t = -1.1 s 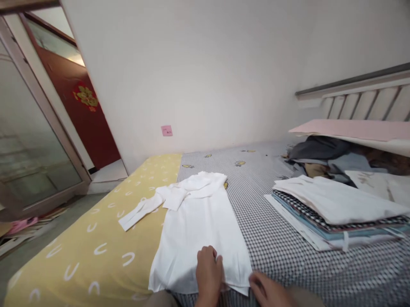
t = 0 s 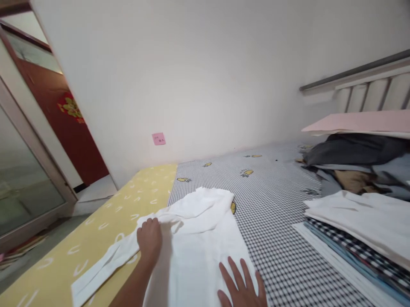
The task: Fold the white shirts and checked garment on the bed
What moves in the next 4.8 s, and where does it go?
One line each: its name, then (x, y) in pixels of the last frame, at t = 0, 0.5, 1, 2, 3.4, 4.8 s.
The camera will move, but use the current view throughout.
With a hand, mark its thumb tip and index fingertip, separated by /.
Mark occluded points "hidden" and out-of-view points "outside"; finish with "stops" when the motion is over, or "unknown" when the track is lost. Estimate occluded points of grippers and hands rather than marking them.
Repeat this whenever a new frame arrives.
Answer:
white long-sleeved shirt: (192, 247) hidden hidden (205, 242) (202, 261) (197, 264)
right hand: (224, 286)/(220, 263) (224, 285)/(220, 262) (222, 282)/(219, 261) (274, 252)/(267, 251) (236, 306)/(232, 277) (231, 302)/(224, 275)

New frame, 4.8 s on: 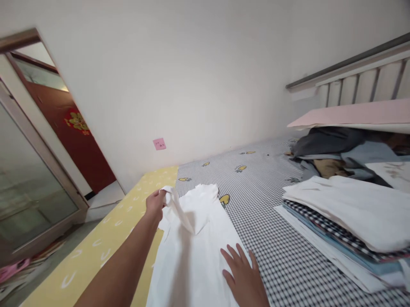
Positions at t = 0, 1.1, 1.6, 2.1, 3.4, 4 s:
white long-sleeved shirt: (197, 243) (197, 233) (205, 233) (202, 235) (197, 253) (200, 242)
left hand: (168, 190)/(166, 192) (162, 189)/(161, 188) (198, 187)/(198, 186) (199, 214)/(201, 198) outside (116, 264)/(108, 273)

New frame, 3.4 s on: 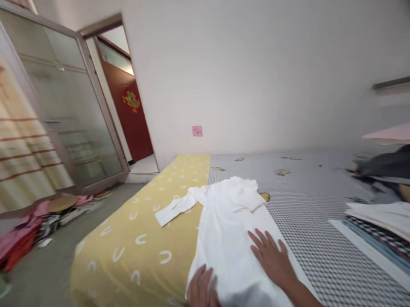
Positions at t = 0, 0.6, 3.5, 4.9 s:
white long-sleeved shirt: (232, 229) (232, 222) hidden (256, 241)
left hand: (205, 284)/(209, 268) (165, 213)/(161, 217) outside (227, 302)/(220, 283)

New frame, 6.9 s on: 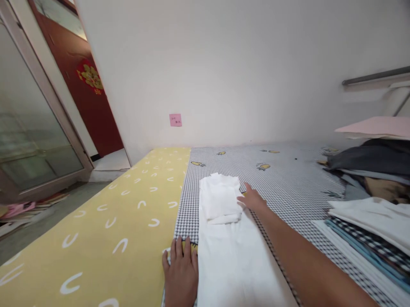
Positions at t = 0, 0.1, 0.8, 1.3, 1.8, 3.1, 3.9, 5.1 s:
white long-sleeved shirt: (229, 237) (228, 241) (228, 241) (228, 241) (228, 241) (229, 294) (223, 262) (226, 263)
left hand: (190, 253)/(189, 238) (190, 252)/(189, 239) outside/(188, 282) outside/(212, 306) outside outside (208, 286)/(206, 280) (226, 303)/(236, 284)
right hand: (236, 194)/(241, 183) (248, 197)/(250, 190) outside/(288, 271) outside/(288, 283) outside outside (259, 279)/(253, 271) outside

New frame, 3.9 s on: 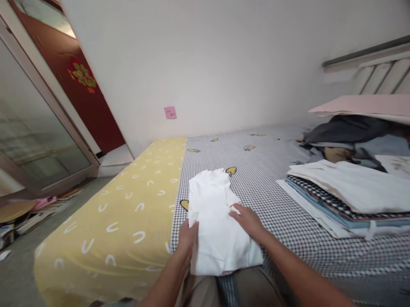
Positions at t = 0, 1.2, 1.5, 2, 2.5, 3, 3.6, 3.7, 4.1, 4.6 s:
left hand: (200, 221)/(199, 220) (212, 231)/(218, 221) (213, 232)/(219, 221) (214, 235)/(215, 231) (188, 242)/(193, 243) (195, 238)/(209, 231) (183, 249)/(204, 236) (182, 249)/(203, 234) (191, 234)/(206, 224) (190, 242)/(195, 234)
right hand: (231, 214)/(230, 212) (248, 257)/(254, 254) (245, 247)/(256, 256) (226, 219)/(223, 220) (228, 229)/(219, 226) (233, 225)/(222, 223) (276, 249)/(244, 241) (268, 251)/(239, 238) (237, 231)/(230, 228) (245, 228)/(235, 231)

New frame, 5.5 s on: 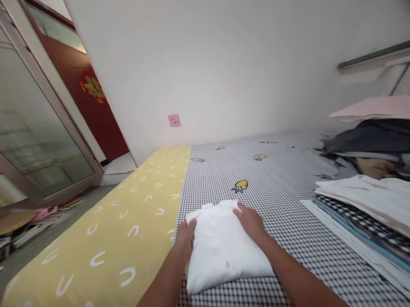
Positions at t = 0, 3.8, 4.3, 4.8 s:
white long-sleeved shirt: (222, 244) (244, 232) stops
right hand: (236, 208)/(235, 206) (249, 249)/(251, 238) unknown

